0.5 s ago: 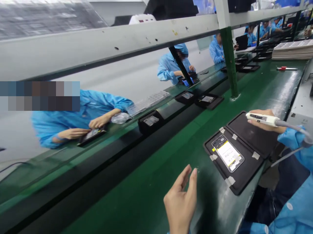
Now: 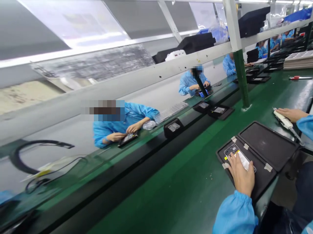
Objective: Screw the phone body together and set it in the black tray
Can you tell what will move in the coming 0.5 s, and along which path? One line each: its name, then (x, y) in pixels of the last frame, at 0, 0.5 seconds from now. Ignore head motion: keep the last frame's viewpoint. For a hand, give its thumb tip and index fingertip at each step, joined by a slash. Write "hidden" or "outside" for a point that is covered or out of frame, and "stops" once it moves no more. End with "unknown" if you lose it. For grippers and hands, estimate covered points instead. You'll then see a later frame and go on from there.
phone body with yellow tab: (240, 161) (233, 164)
left hand: (247, 164)/(236, 154) (234, 163)/(219, 152)
right hand: (288, 107)/(283, 108) (274, 186)/(275, 196)

